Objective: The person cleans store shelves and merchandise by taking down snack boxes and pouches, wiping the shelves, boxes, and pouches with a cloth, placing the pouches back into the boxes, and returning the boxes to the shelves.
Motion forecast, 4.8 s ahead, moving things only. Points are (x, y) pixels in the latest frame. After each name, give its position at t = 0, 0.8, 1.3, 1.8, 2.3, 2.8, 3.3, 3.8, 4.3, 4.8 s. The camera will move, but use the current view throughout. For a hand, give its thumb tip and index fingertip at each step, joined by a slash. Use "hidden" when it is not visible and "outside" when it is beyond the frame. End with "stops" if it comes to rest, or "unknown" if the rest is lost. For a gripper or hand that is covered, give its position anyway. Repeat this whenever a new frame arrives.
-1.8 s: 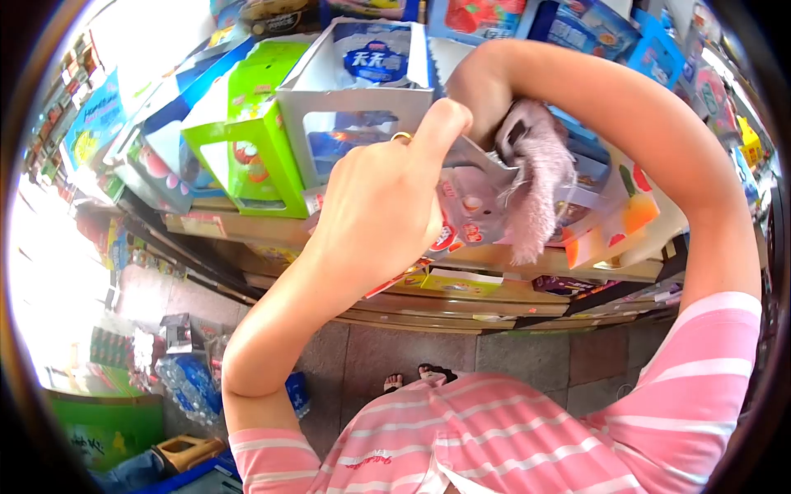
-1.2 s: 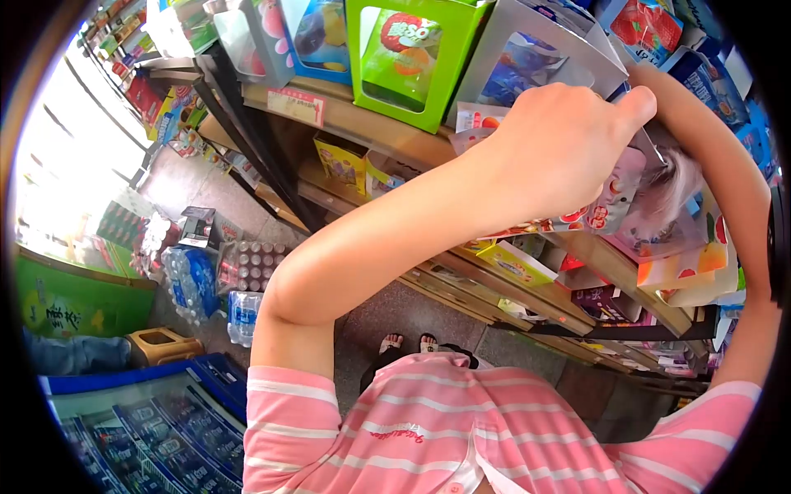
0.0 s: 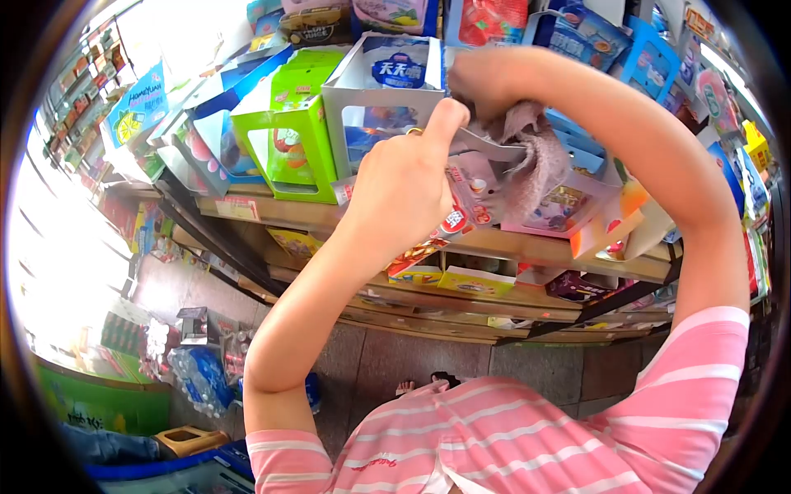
pink cleaning cloth: (534, 161) (656, 257) (527, 334) (518, 269) (526, 275) (518, 272) (518, 268) (508, 268) stops
bunch of red snack pouches: (455, 212) (399, 34) (492, 22) (474, 31) (490, 55) (491, 64) (497, 55) (550, 65) (504, 73) (486, 112)
left hand: (425, 166)/(454, 124) outside outside outside (460, 15)/(437, 2) (463, 47)/(462, 27) (494, 30)/(482, 26) (522, 58)/(519, 40) (497, 55)/(492, 38) (490, 96)/(486, 74)
right hand: (484, 118)/(476, 107) (677, 275)/(697, 177) (540, 336)/(544, 280) (524, 230)/(538, 176) (530, 228)/(541, 182) (525, 231)/(543, 190) (522, 224)/(536, 173) (515, 213)/(534, 172) stops

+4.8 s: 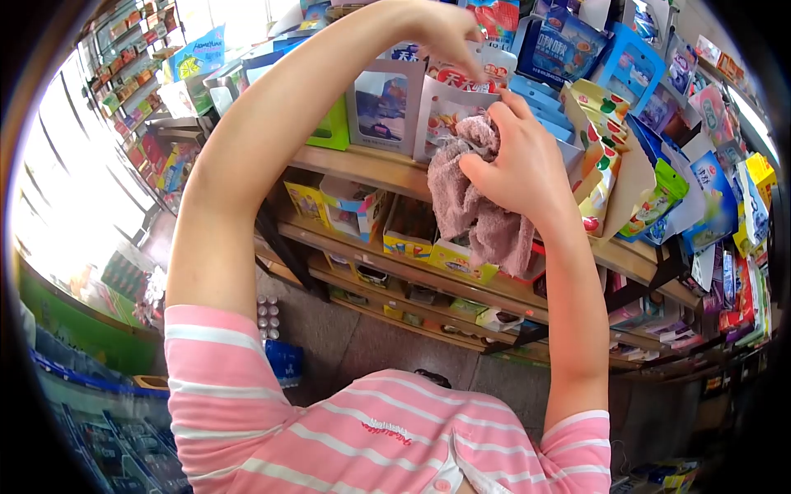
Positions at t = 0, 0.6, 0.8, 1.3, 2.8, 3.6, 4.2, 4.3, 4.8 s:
pink cleaning cloth: (472, 204) (467, 237) (450, 256) (389, 263) (455, 321) (413, 269) (351, 182) (294, 95) (309, 95)
bunch of red snack pouches: (467, 86) (457, 124) stops
left hand: (466, 70)/(469, 58) (461, 93)/(471, 94) (473, 59)/(479, 49) (370, 294)/(356, 266) (451, 290)/(453, 287) (392, 271)/(385, 242) (269, 75)/(257, 50) (272, 76)/(256, 50) (258, 69)/(257, 61)
right hand: (476, 154)/(497, 125) (497, 234)/(507, 193) (474, 241)/(478, 210) (431, 235)/(411, 224) (490, 315)/(459, 298) (443, 273)/(427, 254) (353, 185)/(370, 147) (289, 97)/(305, 57) (273, 65)/(278, 34)

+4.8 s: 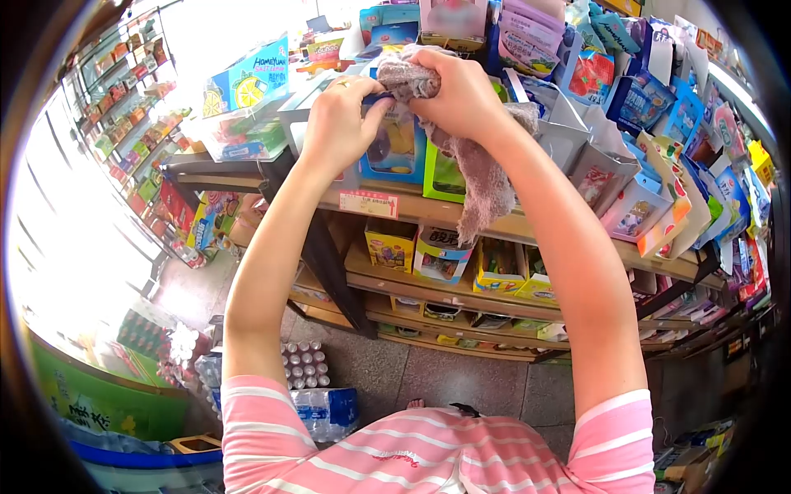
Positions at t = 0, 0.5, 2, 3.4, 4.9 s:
pink cleaning cloth: (470, 148) (462, 88) (615, 293) (538, 232) (481, 185)
silver and blue snack box: (552, 130) (552, 130) (547, 158) (448, 279) (302, 288)
green snack box: (447, 167) (447, 167) (459, 155) (295, 357) (193, 277)
left hand: (386, 103)/(380, 92) (384, 104)/(373, 88) (541, 153)/(535, 111) (364, 348)/(285, 346) (265, 357)/(224, 364)
right hand: (415, 103)/(412, 60) (402, 61)/(403, 37) (623, 280)/(629, 256) (549, 234)/(552, 210) (444, 152)/(443, 134)

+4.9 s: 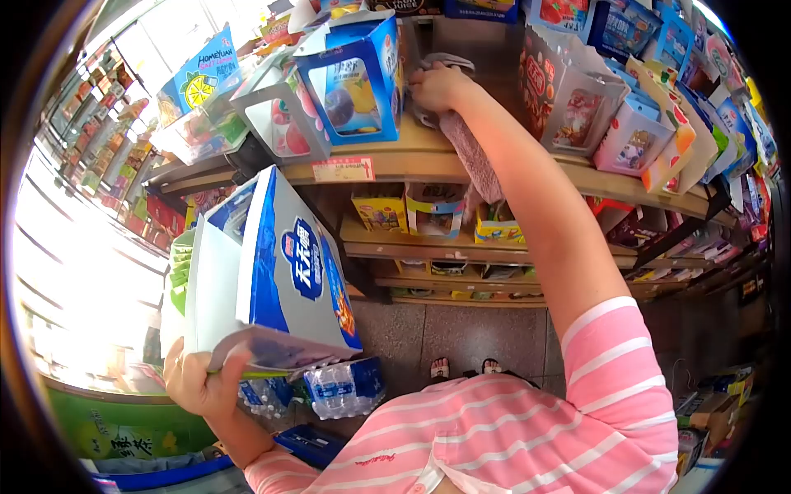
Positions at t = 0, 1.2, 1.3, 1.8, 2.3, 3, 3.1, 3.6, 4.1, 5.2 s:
pink cleaning cloth: (460, 130) (621, 230) (617, 185) (641, 197) (616, 242) (605, 217) (597, 194) (531, 340) (502, 300) (469, 186)
silver and blue snack box: (274, 272) (577, 133) (584, 114) (599, 104) (568, 80) (518, 111) (512, 99) (510, 80) stops
green snack box: (183, 284) (524, 98) (521, 68) (502, 70) (412, 79) (341, 187) (314, 199) (378, 142) (415, 165) (397, 101)
left hand: (251, 348)/(217, 361) (597, 186)/(570, 218) (600, 160)/(575, 181) (597, 156)/(575, 157) (558, 170)/(546, 168) (311, 137)/(298, 120) (278, 158)/(261, 149) (459, 194)/(478, 175) (319, 48)/(304, 18) (314, 69)/(304, 53)
right hand: (413, 102)/(410, 84) (604, 215)/(618, 125) (608, 168)/(620, 85) (619, 133)/(619, 96) (603, 212)/(617, 115) (559, 103)/(580, 92) (552, 93)/(570, 82) (465, 268)/(451, 144) (458, 246)/(482, 191) (444, 111)/(444, 47)

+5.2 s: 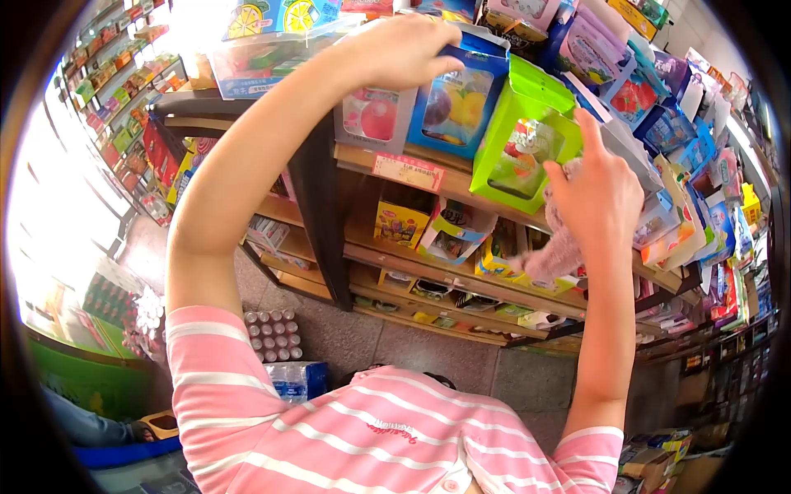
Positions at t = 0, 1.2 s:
pink cleaning cloth: (559, 235) (603, 248)
silver and blue snack box: (612, 142) (598, 152)
green snack box: (525, 138) (547, 128)
right hand: (559, 166)/(583, 116) (608, 178)/(626, 168)

